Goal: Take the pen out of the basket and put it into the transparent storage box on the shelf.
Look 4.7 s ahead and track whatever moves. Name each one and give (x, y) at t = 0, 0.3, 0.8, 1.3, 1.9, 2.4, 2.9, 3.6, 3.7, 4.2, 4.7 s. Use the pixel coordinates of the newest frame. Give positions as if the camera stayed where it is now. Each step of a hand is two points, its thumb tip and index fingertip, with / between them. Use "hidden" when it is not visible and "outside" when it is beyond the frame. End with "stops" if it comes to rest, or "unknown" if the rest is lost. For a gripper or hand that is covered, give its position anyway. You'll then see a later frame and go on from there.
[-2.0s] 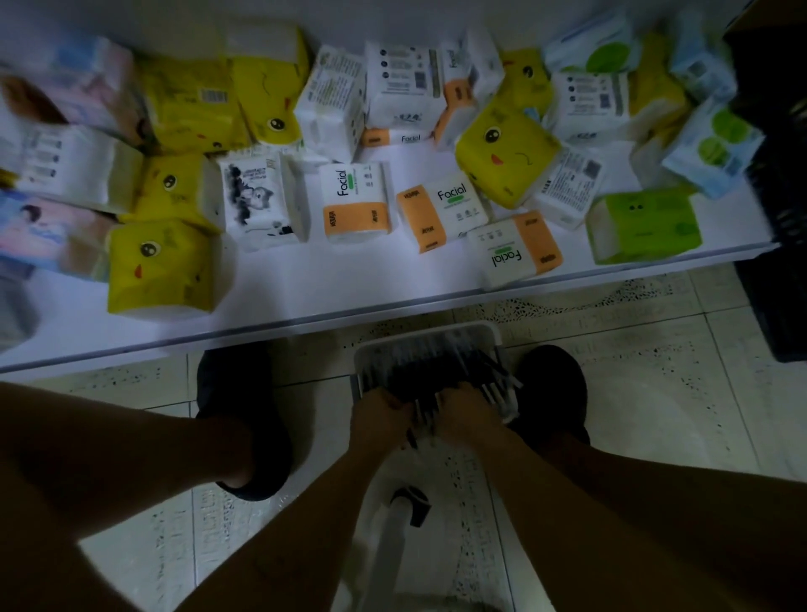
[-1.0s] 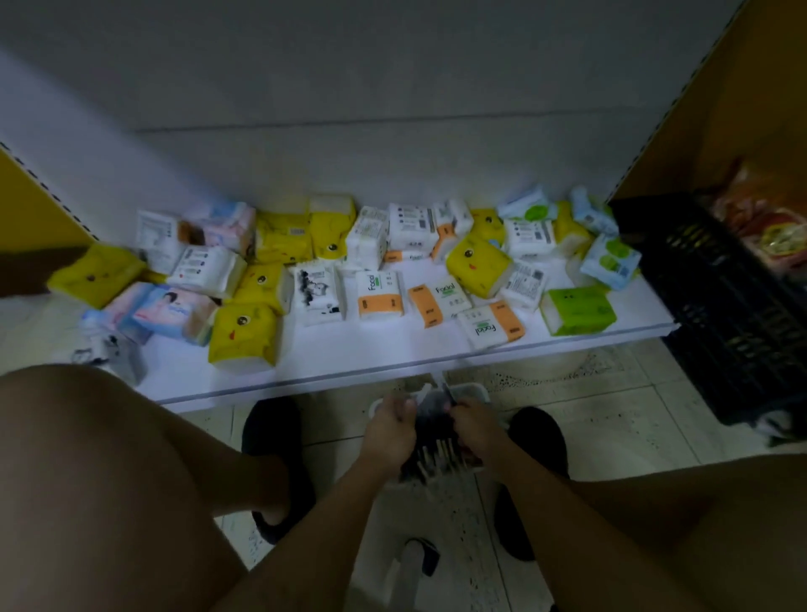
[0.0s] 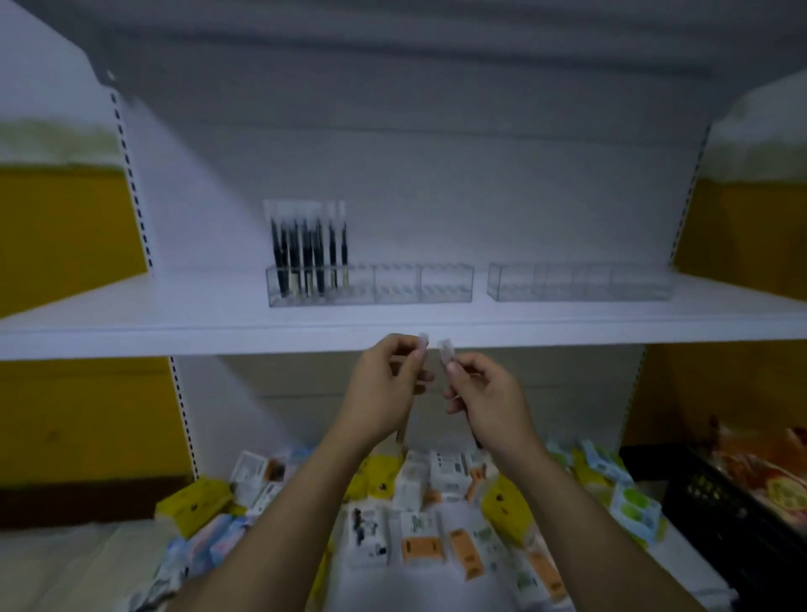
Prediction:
black pen with clear cap: (411, 389) (378, 311) (319, 184) (322, 198) (329, 224) (330, 234) (330, 234) hidden hidden hidden hidden
black pen with clear cap: (463, 395) (423, 300) (356, 204) (348, 209) (340, 237) (343, 238) (343, 238) hidden hidden hidden hidden
left hand: (422, 346)/(428, 347) (390, 268)/(398, 253) (330, 155)/(334, 138) (336, 174)/(339, 161) (335, 195)/(336, 187) (327, 205)/(325, 185) (399, 291)/(397, 259) (464, 553)/(450, 510) (465, 586)/(449, 545) outside outside
right hand: (449, 366)/(441, 369) (405, 283)/(408, 265) (365, 175)/(374, 143) (351, 183)/(359, 162) (351, 239)/(334, 185) (349, 255)/(359, 192) (411, 301)/(413, 246) (481, 564)/(482, 514) (488, 599)/(490, 552) outside outside

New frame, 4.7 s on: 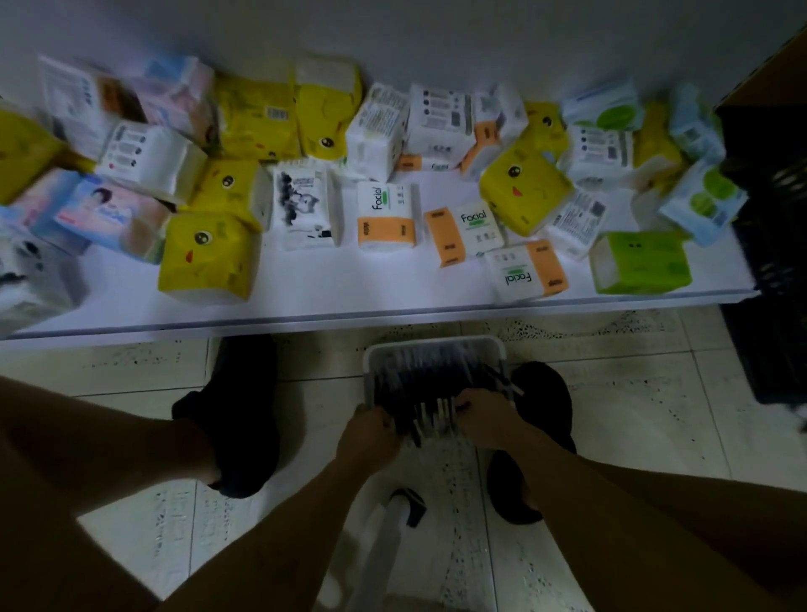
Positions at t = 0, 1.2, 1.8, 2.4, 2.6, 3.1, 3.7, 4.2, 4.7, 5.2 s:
black pen with clear cap: hidden hidden hidden hidden hidden (385, 347) outside hidden hidden hidden
black pen with clear cap: hidden hidden hidden hidden hidden (444, 339) outside hidden hidden hidden
left hand: (393, 432)/(389, 444) (406, 418)/(403, 429) (420, 425)/(406, 432) (405, 410)/(399, 417) (400, 409)/(409, 428) (373, 374)/(391, 385) unknown
right hand: (459, 410)/(457, 409) (432, 409)/(436, 424) (455, 409)/(454, 408) (455, 419)/(458, 425) (455, 407)/(454, 404) (450, 363)/(434, 356) unknown

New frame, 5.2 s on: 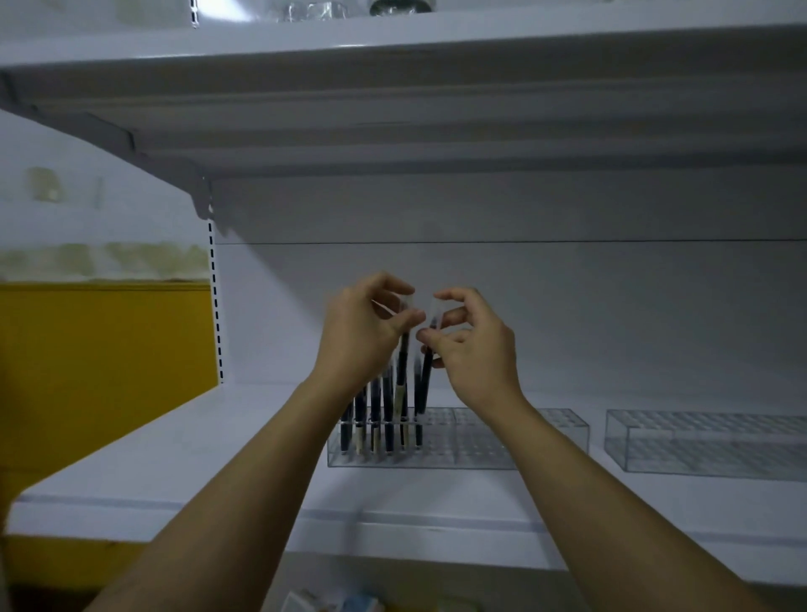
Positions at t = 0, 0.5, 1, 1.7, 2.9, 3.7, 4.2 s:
black pen with clear cap: (402, 360) (401, 369) (402, 394) (402, 398) hidden hidden hidden
black pen with clear cap: (429, 357) (421, 365) (417, 390) (417, 399) hidden hidden hidden
left hand: (424, 310)/(415, 291) (417, 312)/(398, 300) (408, 342)/(404, 330) (403, 353)/(400, 317) outside outside outside
right hand: (419, 327)/(434, 295) (412, 332)/(427, 301) (428, 359)/(413, 323) (442, 372)/(434, 318) outside outside outside

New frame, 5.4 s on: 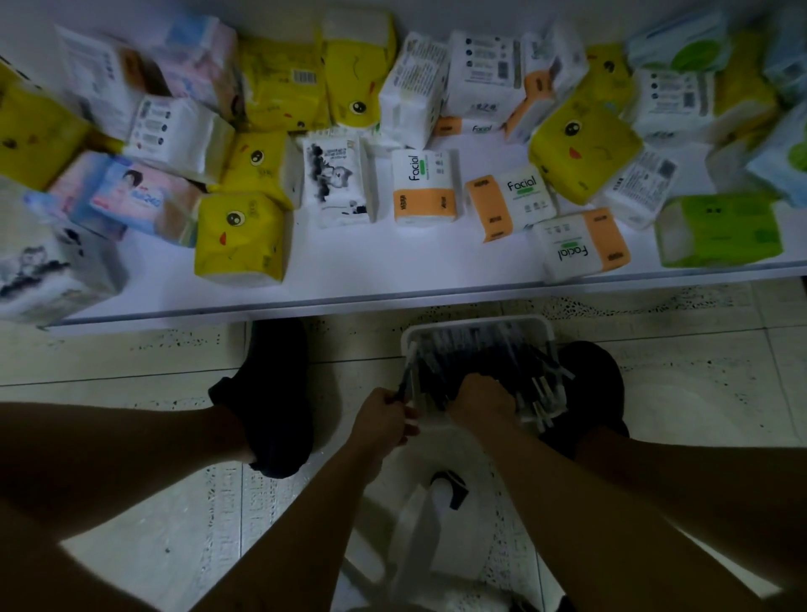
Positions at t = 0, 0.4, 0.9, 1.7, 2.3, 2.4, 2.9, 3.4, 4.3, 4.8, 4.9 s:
black pen with clear cap: (402, 395) (406, 382) (415, 328) hidden hidden hidden hidden hidden hidden hidden hidden
left hand: (397, 406)/(405, 400) (409, 399)/(420, 387) (418, 337)/(427, 345) unknown
right hand: (454, 405)/(464, 407) (454, 400)/(466, 418) (483, 352)/(480, 376) unknown

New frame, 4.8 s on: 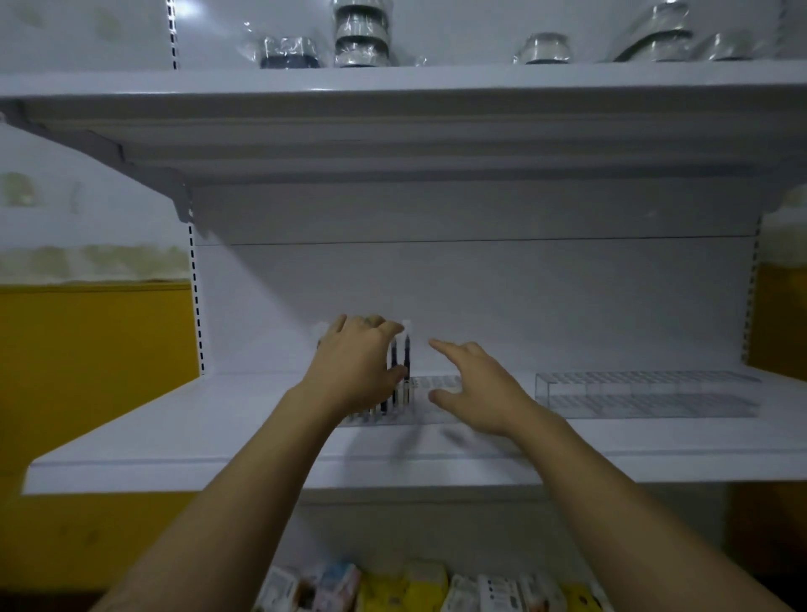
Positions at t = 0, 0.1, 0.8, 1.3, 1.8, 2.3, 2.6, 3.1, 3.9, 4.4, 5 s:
left hand: (407, 362)/(402, 317) (421, 391)/(416, 340) outside outside outside outside outside outside outside outside outside
right hand: (426, 386)/(430, 331) (437, 408)/(438, 350) outside outside outside outside outside outside outside outside outside

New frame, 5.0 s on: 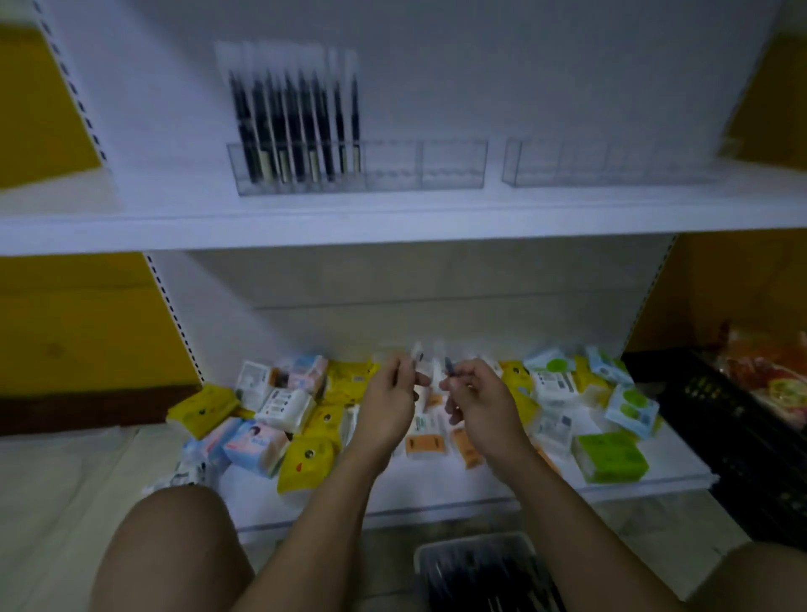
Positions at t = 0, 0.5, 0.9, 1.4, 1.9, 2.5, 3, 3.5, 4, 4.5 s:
black pen with clear cap: (410, 376) (388, 242) (347, 92) (330, 57) (334, 72) (326, 67) (340, 108) (340, 123) stops
black pen with clear cap: (451, 377) (445, 228) (397, 124) (365, 66) (354, 120) stops
left hand: (406, 360)/(423, 372) (404, 196)/(399, 187) (354, 18)/outside outside outside outside (345, 32)/(337, 23) (332, 58)/(324, 14) (393, 203)/(387, 163) (465, 424)/(454, 376)
right hand: (453, 384)/(446, 377) (424, 196)/(420, 211) (392, 64)/outside (362, 14)/outside (348, 88)/(335, 35) (368, 110)/(342, 30) (370, 113)/(342, 29) (356, 123)/(376, 15) (415, 213)/(431, 135) (480, 437)/(489, 379)

